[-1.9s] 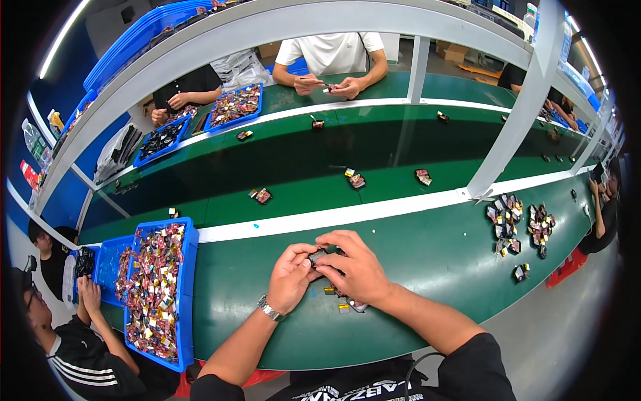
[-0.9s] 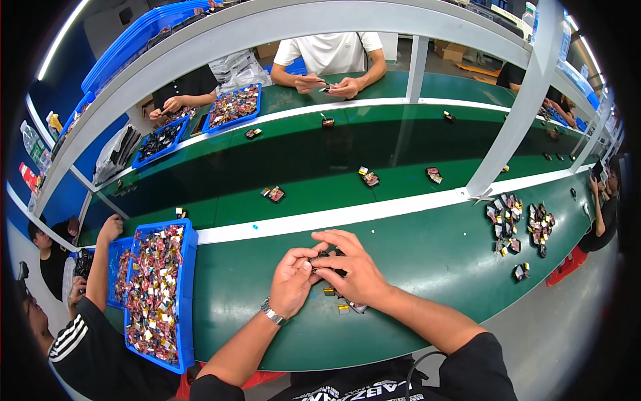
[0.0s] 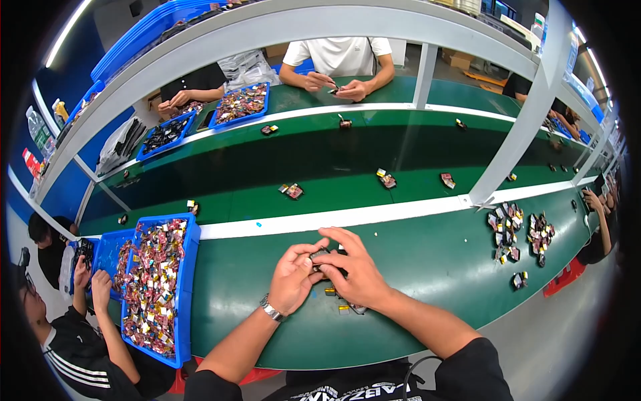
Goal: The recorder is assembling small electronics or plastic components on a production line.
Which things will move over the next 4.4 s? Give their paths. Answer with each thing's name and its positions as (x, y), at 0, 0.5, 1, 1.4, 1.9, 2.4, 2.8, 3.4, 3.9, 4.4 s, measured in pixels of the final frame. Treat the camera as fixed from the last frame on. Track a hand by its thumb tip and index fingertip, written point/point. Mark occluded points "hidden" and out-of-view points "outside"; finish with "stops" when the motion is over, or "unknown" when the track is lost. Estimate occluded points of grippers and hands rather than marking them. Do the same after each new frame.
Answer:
black module with red circuit board: (320, 259) (312, 263) (309, 262) (306, 261) (311, 256) (341, 236) (368, 217) (410, 186) stops
black module with red circuit board: (292, 190) (292, 190) (292, 190) (292, 190) (292, 190) (292, 190) (293, 215) (314, 266) (311, 262) (311, 261)
left hand: (308, 259)/(315, 249) (311, 259)/(319, 248) (313, 258)/(321, 248) (314, 260)/(321, 250) (317, 259)/(317, 246) (319, 258)/(322, 244) (304, 247)/(313, 243) (313, 258)/(323, 246) (318, 262)/(324, 249) (322, 268)/(326, 248)
right hand: (325, 269)/(319, 260) (327, 265)/(324, 257) (328, 264)/(327, 257) (326, 262)/(324, 258) (327, 257)/(327, 247) (346, 187)/(355, 177) (330, 222)/(327, 191) (335, 268)/(325, 255) (333, 270)/(331, 264) (330, 267)/(329, 262)

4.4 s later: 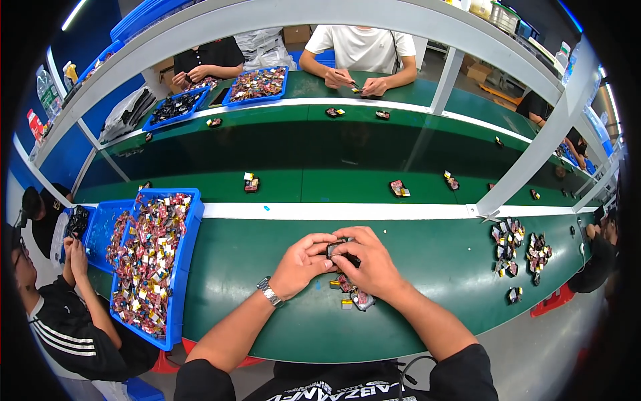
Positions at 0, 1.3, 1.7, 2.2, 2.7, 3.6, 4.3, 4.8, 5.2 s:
black module with red circuit board: (338, 252) (353, 250) (358, 249) (353, 250) (340, 250) (328, 251) (365, 180) (382, 182) (382, 182)
black module with red circuit board: (251, 183) (251, 183) (251, 183) (251, 183) (251, 183) (251, 183) (251, 183) (322, 186) (324, 272)
left hand: (329, 259)/(335, 240) (323, 256)/(330, 242) (322, 256)/(329, 243) (320, 255)/(326, 242) (323, 253)/(330, 238) (326, 253)/(332, 240) (316, 241)/(319, 224) (301, 227)/(305, 221) (319, 245)/(330, 240)
right hand: (338, 260)/(337, 254) (334, 262)/(331, 253) (336, 262)/(333, 254) (334, 264)/(330, 253) (338, 260)/(334, 252) (338, 255)/(336, 250) (361, 186)/(364, 177) (327, 187)/(338, 177) (344, 265)/(334, 242)

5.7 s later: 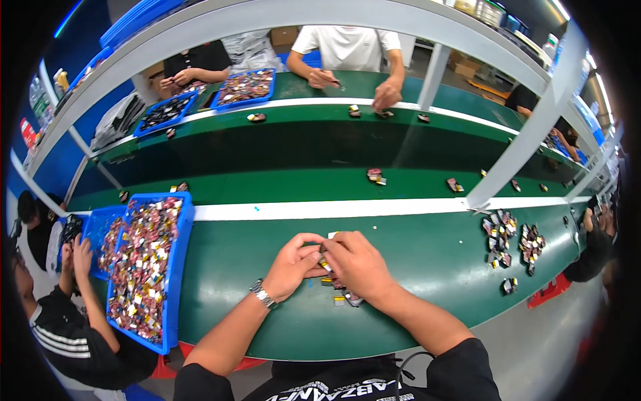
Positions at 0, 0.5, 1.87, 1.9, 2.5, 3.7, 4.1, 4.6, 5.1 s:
black module with red circuit board: (327, 257) (337, 247) (328, 252) (328, 251) (328, 251) (323, 251) stops
left hand: (321, 255)/(326, 238) (319, 255)/(324, 239) (318, 260)/(322, 239) (318, 260)/(322, 239) (317, 260)/(323, 237) (311, 253)/(316, 242) (308, 251)/(309, 240) (309, 249)/(312, 238) (313, 250)/(317, 238)
right hand: (332, 258)/(329, 244) (330, 259)/(330, 253) (328, 260)/(324, 255) (328, 260)/(324, 256) (326, 258)/(324, 254) (322, 262)/(318, 253) (322, 262)/(317, 252) (323, 257)/(319, 247) (327, 256)/(325, 247)

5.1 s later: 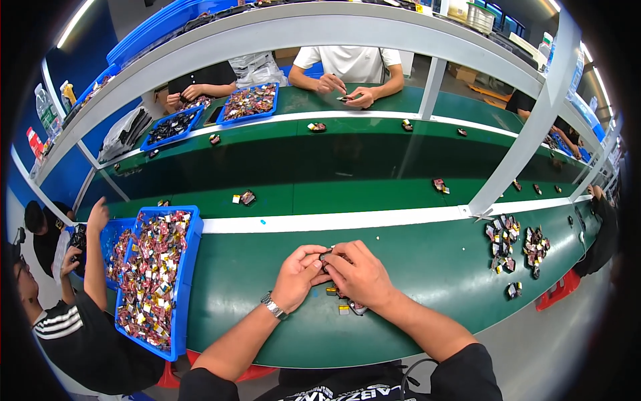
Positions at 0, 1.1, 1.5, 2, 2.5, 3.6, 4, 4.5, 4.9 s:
black module with red circuit board: (327, 260) (330, 259) (363, 190) (392, 190) stops
black module with red circuit board: (246, 197) (246, 197) (246, 197) (241, 205) (297, 236) (326, 255) stops
left hand: (319, 261)/(323, 250) (321, 260)/(322, 249) (314, 255)/(318, 249) (355, 302)/(353, 299) (330, 270)/(330, 264) (321, 267)/(328, 247) (321, 268)/(329, 252) (317, 263)/(326, 251) (316, 262)/(323, 250)
right hand: (333, 267)/(330, 259) (331, 259)/(330, 248) (359, 185)/(362, 177) (279, 199)/(286, 181) (357, 238)/(353, 210) (335, 269)/(333, 264) (334, 271)/(332, 267) (330, 269)/(327, 262) (327, 269)/(323, 259)

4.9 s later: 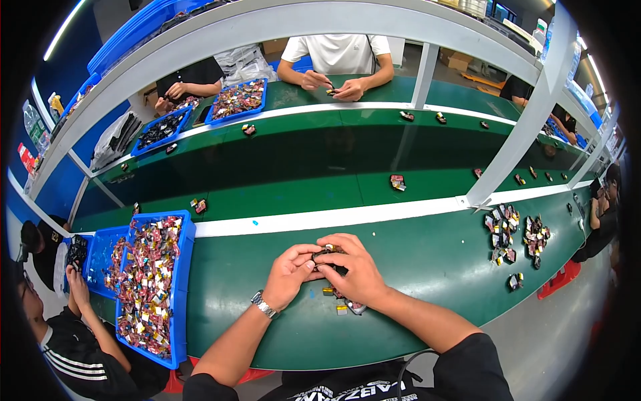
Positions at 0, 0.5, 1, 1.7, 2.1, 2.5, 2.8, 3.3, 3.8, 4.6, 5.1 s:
black module with red circuit board: (322, 258) (323, 258) (320, 258) (319, 256) (320, 259) (320, 260) (322, 258) (345, 186) (363, 183) stops
black module with red circuit board: (200, 206) (200, 206) (200, 206) (200, 206) (200, 206) (200, 206) (200, 206) (200, 206) (207, 212) (315, 277) (310, 266)
left hand: (312, 262)/(319, 249) (312, 261)/(317, 248) (310, 260)/(315, 249) (312, 260)/(317, 245) (313, 261)/(320, 248) (315, 260)/(320, 249) (315, 259)/(318, 251) (314, 252)/(316, 245) (296, 243)/(296, 240) (314, 258)/(324, 245) (314, 262)/(323, 248)
right hand: (324, 268)/(319, 259) (323, 268)/(320, 259) (322, 271)/(313, 261) (326, 266)/(323, 257) (328, 264)/(324, 255) (326, 263)/(322, 256) (323, 261)/(322, 251) (345, 179)/(349, 175) (256, 204)/(266, 184) (336, 269)/(325, 258) (331, 272)/(332, 263)

